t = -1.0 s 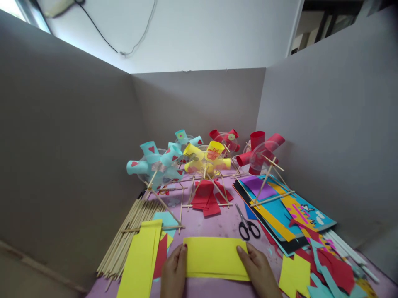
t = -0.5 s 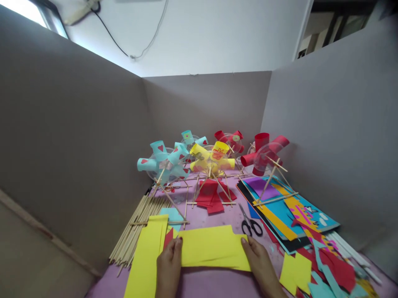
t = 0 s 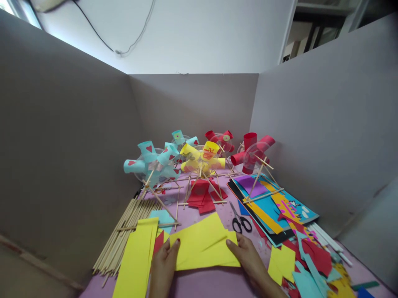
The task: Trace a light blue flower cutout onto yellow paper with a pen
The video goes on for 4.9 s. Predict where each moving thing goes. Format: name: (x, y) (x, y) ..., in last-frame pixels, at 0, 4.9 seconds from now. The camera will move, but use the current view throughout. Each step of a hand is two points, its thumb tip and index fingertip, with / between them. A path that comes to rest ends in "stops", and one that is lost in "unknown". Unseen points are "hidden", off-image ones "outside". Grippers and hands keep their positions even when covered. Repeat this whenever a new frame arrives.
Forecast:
stack of yellow paper rectangles: (204, 245) (206, 228)
right hand: (225, 239)/(221, 235) outside

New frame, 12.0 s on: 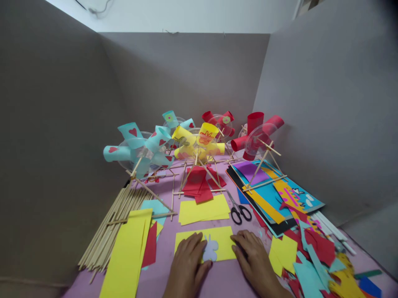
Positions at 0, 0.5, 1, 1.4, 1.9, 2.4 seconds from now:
light blue flower cutout: (209, 250) (209, 248) (205, 245) (206, 244) (206, 244) (224, 250)
left hand: (208, 261)/(207, 243) (208, 258)/(207, 241) (201, 257)/(201, 238) (187, 253)/(190, 238) (189, 258)/(190, 236) (192, 248)/(193, 236)
right hand: (235, 246)/(230, 241) (222, 261)/(215, 245) (215, 271)/(206, 247) (226, 258)/(220, 238) (215, 268)/(210, 239) (237, 258)/(226, 251)

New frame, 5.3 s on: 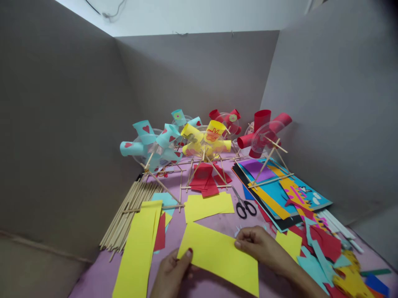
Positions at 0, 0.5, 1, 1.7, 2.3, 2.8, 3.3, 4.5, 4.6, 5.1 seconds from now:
single yellow paper rectangle: (219, 256) (214, 237) (214, 234) (210, 236) stops
light blue flower cutout: (239, 233) (243, 231) (246, 230) (216, 228) (215, 232) (215, 232) (214, 235) stops
left hand: (196, 248)/(195, 269) (186, 244)/(185, 256) (193, 245)/(192, 226) (209, 255)/(211, 240) (211, 251)/(213, 237) (210, 251)/(213, 236) (210, 252)/(212, 236) (203, 244)/(207, 232) (194, 242)/(196, 230) (218, 257)/(217, 242)
right hand: (234, 243)/(238, 253) (229, 221)/(226, 224) (247, 235)/(243, 225) (218, 226)/(220, 222) (218, 239)/(218, 224) (226, 234)/(220, 226) (227, 254)/(213, 238) (220, 244)/(211, 231) (221, 244)/(212, 231) (225, 241)/(216, 229)

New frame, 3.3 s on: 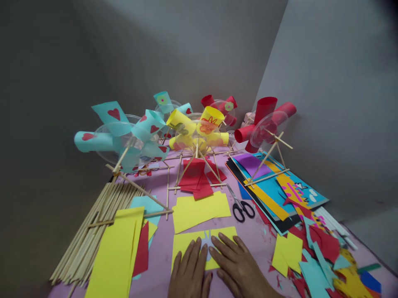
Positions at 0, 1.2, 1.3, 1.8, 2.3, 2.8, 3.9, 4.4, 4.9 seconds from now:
left hand: (205, 269)/(206, 249) (196, 261)/(200, 245) (184, 260)/(187, 244) (215, 278)/(213, 257) (216, 276)/(214, 256) (214, 261)/(212, 242) (208, 251)/(215, 242) (210, 271)/(215, 256) (211, 273)/(214, 255)
right hand: (224, 267)/(208, 251) (216, 257)/(205, 243) (218, 257)/(206, 243) (222, 254)/(211, 241) (227, 256)/(212, 245) (224, 257)/(209, 244) (219, 252)/(212, 247) (220, 252)/(212, 246) (233, 242)/(221, 227)

